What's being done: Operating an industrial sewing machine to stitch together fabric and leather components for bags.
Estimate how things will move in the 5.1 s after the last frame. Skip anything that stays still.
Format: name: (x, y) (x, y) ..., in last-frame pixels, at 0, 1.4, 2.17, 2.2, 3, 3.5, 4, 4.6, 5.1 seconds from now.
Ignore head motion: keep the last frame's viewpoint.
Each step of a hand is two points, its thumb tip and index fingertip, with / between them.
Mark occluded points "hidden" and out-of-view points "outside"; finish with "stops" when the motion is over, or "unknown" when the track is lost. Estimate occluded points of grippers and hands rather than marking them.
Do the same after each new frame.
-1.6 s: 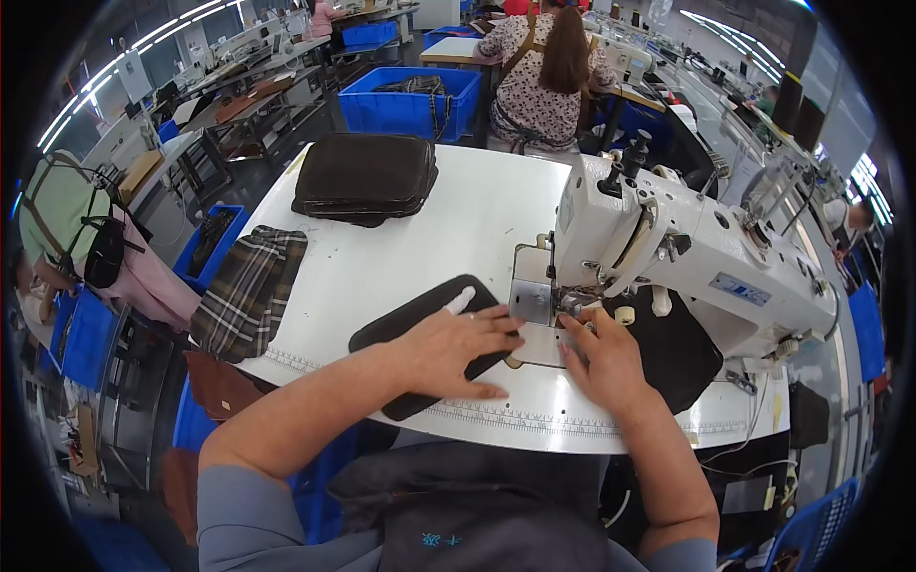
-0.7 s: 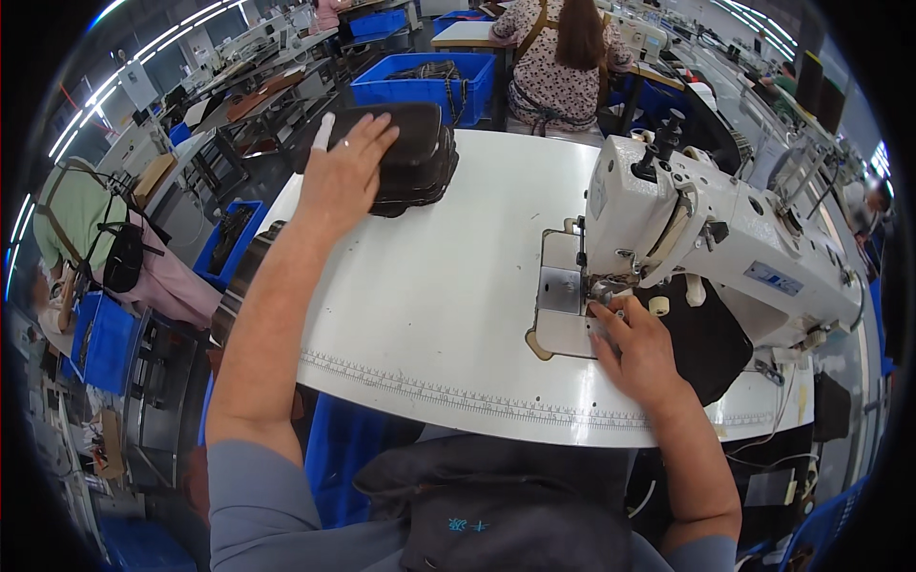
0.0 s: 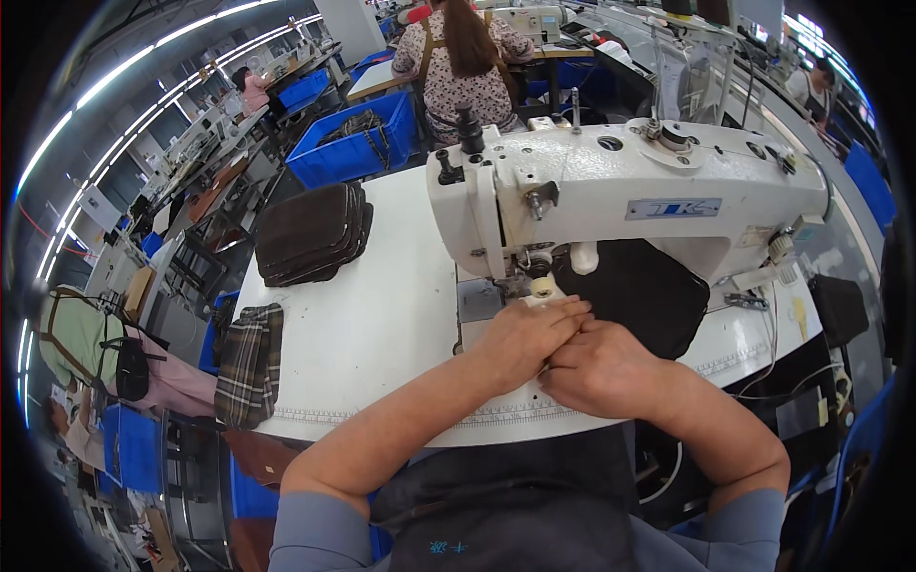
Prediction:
dark fabric piece: (637, 293) (590, 384) (536, 392) (535, 391) (530, 402) (525, 407) (501, 480) (480, 415) (482, 422)
plaid fabric piece: (249, 365) (249, 365) (249, 365) (249, 365) (259, 356) (399, 403) (446, 403) (464, 352) hidden
left hand: (562, 337)/(583, 311) (513, 406)/(524, 405) (294, 367)/(282, 357) (277, 366)/(264, 357) (253, 386)/(247, 385) (437, 403)/(425, 395) (434, 332)/(419, 311) (451, 344)/(451, 354) (465, 374)/(472, 361)
right hand: (555, 384)/(557, 379) (560, 435)/(554, 418) (553, 321)/(563, 334) (554, 322)/(563, 334) (546, 329)/(554, 338) (545, 335)/(554, 344) (541, 437)/(543, 425) (486, 370)/(495, 364) (487, 379)/(500, 377)

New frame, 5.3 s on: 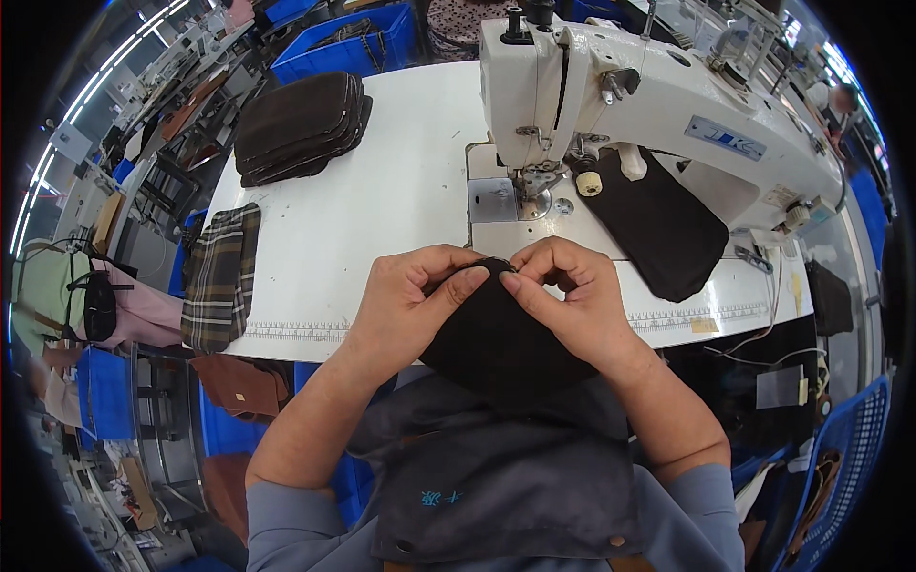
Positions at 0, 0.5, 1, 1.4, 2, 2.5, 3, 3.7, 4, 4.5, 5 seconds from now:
dark fabric piece: (504, 336) (500, 329) (480, 292) (476, 287) (478, 273) (475, 254) (476, 254) (478, 252) (479, 250) (474, 248) (466, 206)
left hand: (483, 274)/(483, 268) (483, 250)/(477, 252) (497, 204)/(493, 199) (504, 200)/(497, 192) (501, 210)/(487, 188) (503, 328)/(506, 319) (500, 342)/(509, 335) (500, 348)/(511, 329) (484, 332)/(509, 305) (487, 346)/(514, 336) (485, 283)/(510, 279)
right hand: (506, 284)/(520, 286) (512, 265)/(528, 266) (531, 259)/(513, 243) (537, 254)/(519, 234) (536, 248)/(522, 225) (552, 356)/(542, 331) (534, 375)/(527, 342) (537, 334)/(539, 321) (537, 328)/(541, 315) (543, 350)/(541, 337) (544, 293)/(540, 278)

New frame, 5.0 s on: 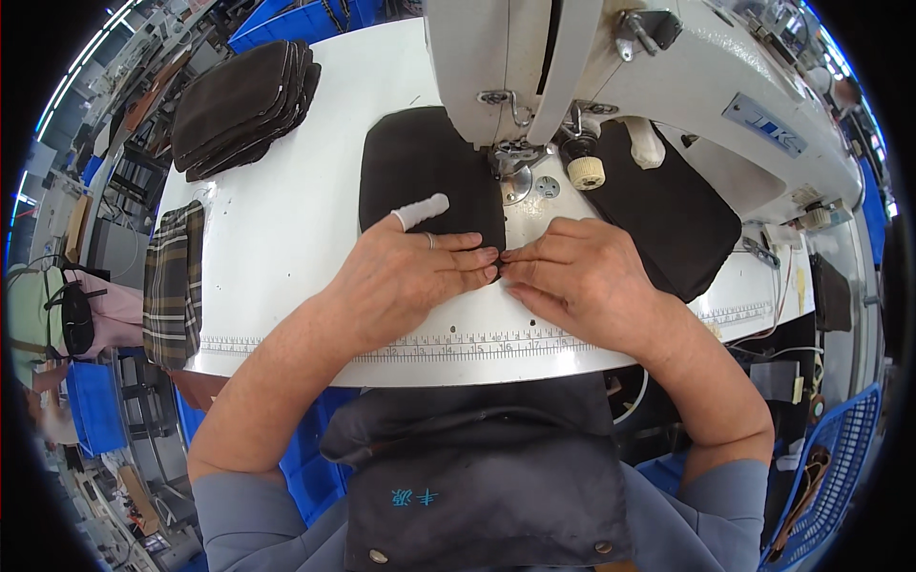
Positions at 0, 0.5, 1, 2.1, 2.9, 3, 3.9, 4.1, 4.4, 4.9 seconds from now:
dark fabric piece: (426, 189) (413, 132) (384, 179) (403, 228) (404, 225) (403, 224) (387, 184) (406, 239) (421, 253) (441, 270)
left hand: (452, 281)/(483, 274) (454, 203)/(479, 197) (456, 240)/(466, 197) (465, 286)/(477, 279) (454, 284)/(490, 259) (440, 289)/(487, 266) (453, 208)/(482, 181) (475, 222)/(477, 189) (467, 223)/(475, 187) (480, 231)/(478, 181)
right hand: (523, 292)/(518, 275) (514, 233)/(511, 200) (520, 234)/(514, 193) (512, 327)/(507, 294) (514, 282)/(518, 273) (515, 284)/(520, 277) (518, 231)/(508, 196) (519, 233)/(513, 200) (518, 233)/(509, 203) (513, 285)/(520, 253)

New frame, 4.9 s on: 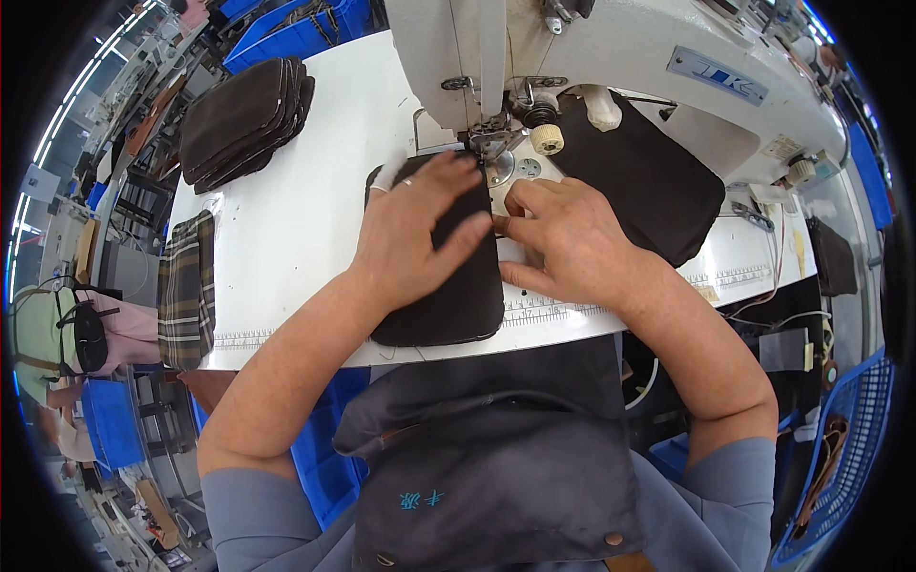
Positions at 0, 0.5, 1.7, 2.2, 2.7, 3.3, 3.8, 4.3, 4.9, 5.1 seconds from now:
dark fabric piece: (435, 255) (433, 246) (427, 216) (429, 213) (426, 209) (425, 204) (414, 155) (390, 147) (386, 177) (391, 208)
left hand: (468, 214)/(463, 169) (467, 257)/(484, 205) (448, 297)/(477, 278) (469, 308)/(480, 295) (467, 287)/(470, 271) (454, 297)/(474, 276) (442, 237)/(472, 217) (447, 202)/(473, 174) (444, 209)/(453, 163) (457, 230)/(468, 175)
right hand: (504, 264)/(509, 233) (513, 287)/(517, 256) (511, 333)/(504, 300) (509, 303)/(516, 282) (497, 286)/(498, 270) (516, 294)/(513, 282) (504, 228)/(500, 220) (501, 214)/(498, 182) stops

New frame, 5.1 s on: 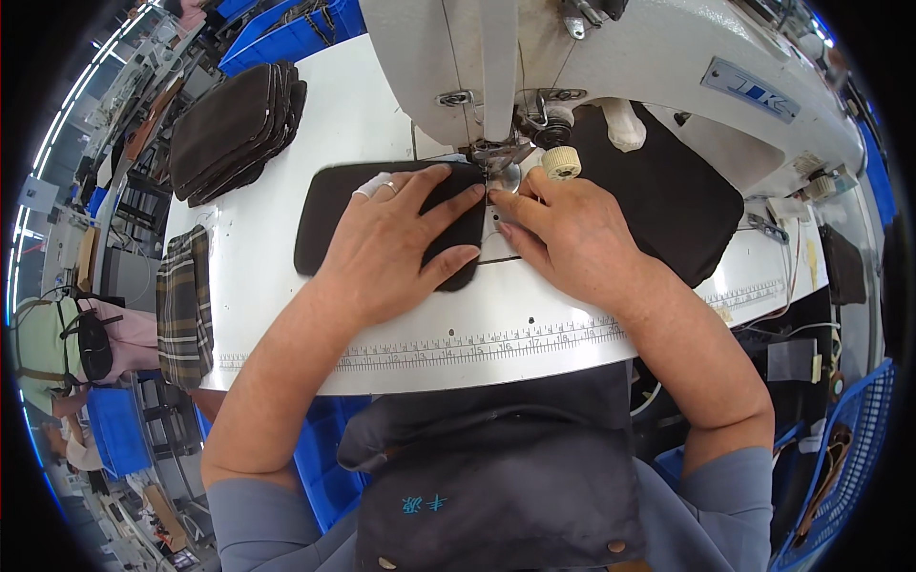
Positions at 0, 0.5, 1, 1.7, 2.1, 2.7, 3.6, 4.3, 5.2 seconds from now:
dark fabric piece: (389, 225) (396, 236) (392, 233) (402, 245) (400, 241) (403, 238) (394, 225) (400, 222) (388, 199)
left hand: (461, 247)/(472, 187) (471, 233)/(471, 185) (460, 211)/(467, 183) (478, 235)/(481, 188) (473, 235)/(474, 185) (475, 239)/(481, 186) (470, 258)/(478, 219) (468, 281)/(486, 223) (458, 236)/(468, 223)
right hand: (508, 229)/(499, 196) (510, 248)/(510, 232) (507, 255)/(499, 220) (515, 245)/(520, 228) (511, 254)/(508, 235) (527, 255)/(507, 247) (509, 280)/(500, 263) (513, 279)/(511, 260) (499, 227)/(493, 209)

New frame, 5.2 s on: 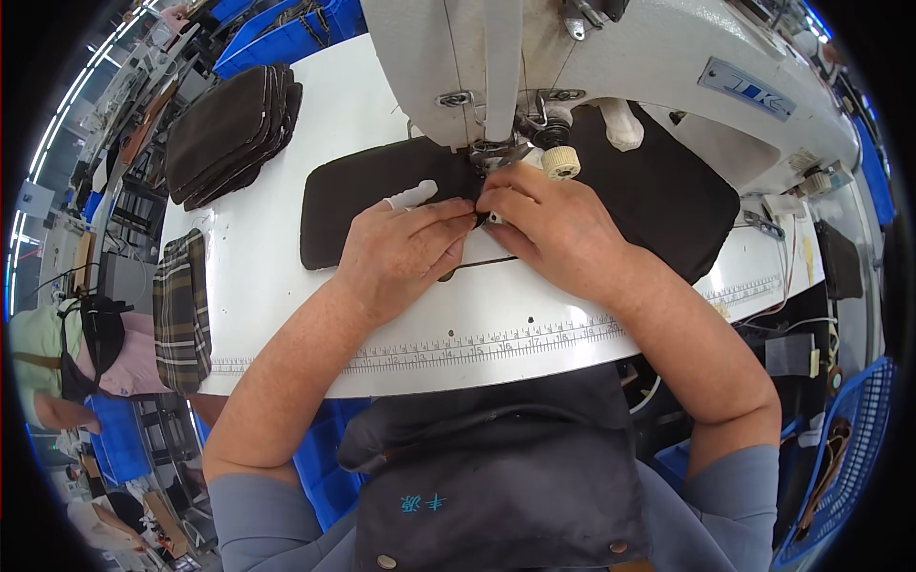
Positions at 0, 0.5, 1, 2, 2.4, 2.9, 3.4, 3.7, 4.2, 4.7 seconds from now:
dark fabric piece: (386, 200) (391, 197) (381, 173) (412, 237) (363, 280) (344, 288) (274, 267) (198, 128) (222, 128) (222, 128)
left hand: (456, 237)/(466, 224) (416, 247)/(475, 230) (419, 215)/(472, 199) (475, 209)/(453, 154) (437, 270)/(405, 187) (421, 313)/(395, 194) (243, 276)/(278, 235) (215, 170)/(212, 118) (469, 260)/(485, 236) (612, 236)/(629, 224)
right hand: (497, 227)/(491, 209) (504, 240)/(503, 232) (508, 226)/(498, 201) (515, 225)/(506, 188) (496, 281)/(481, 231) (502, 270)/(481, 228) (506, 271)/(485, 233) (499, 274)/(476, 236) (490, 330)/(471, 313) (519, 407)/(509, 391)

